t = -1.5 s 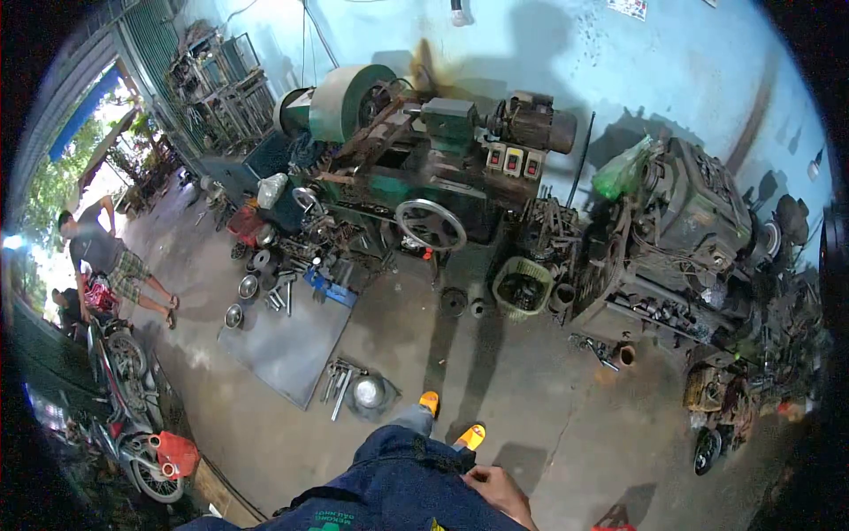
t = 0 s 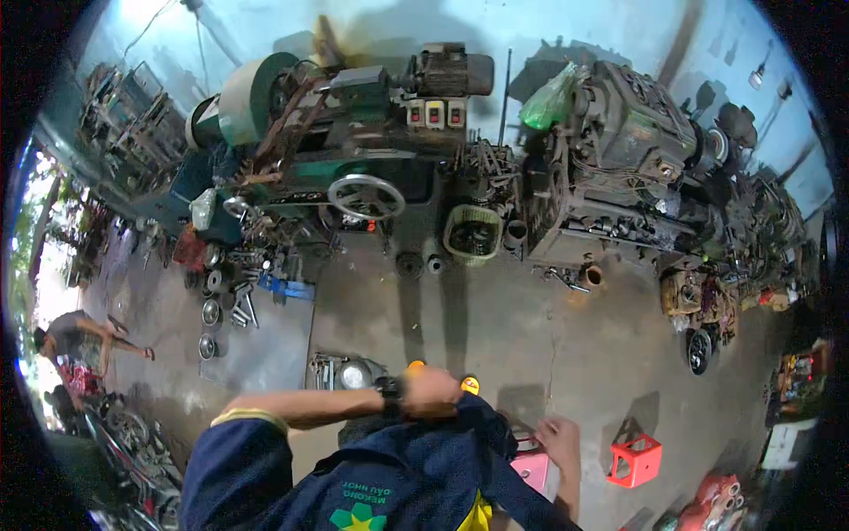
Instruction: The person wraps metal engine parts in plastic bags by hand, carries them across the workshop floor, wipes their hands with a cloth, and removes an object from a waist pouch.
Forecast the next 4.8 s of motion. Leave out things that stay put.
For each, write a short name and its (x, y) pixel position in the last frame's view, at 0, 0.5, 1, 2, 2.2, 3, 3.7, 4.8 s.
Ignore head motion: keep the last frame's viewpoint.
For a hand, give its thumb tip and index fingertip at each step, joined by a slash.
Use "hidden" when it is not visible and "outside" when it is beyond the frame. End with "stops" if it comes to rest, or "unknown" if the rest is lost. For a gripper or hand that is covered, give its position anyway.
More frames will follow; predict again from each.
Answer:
small black device with barcode label: hidden hidden hidden hidden hidden (402, 382) (408, 381) (411, 350)
left hand: (448, 409)/(446, 402) (507, 430)/(513, 422) (356, 344)/(358, 331) (364, 422)/(369, 418) (292, 393)/(299, 389) (385, 415)/(396, 402) (377, 383)/(367, 348) (365, 363)/(362, 346)
right hand: (539, 429)/(540, 424) (509, 449)/(506, 444) (528, 396)/(522, 384) (423, 349)/(425, 347) (367, 378)/(366, 378) (441, 379)/(436, 371) (429, 382)/(414, 361) (434, 369)/(431, 337)

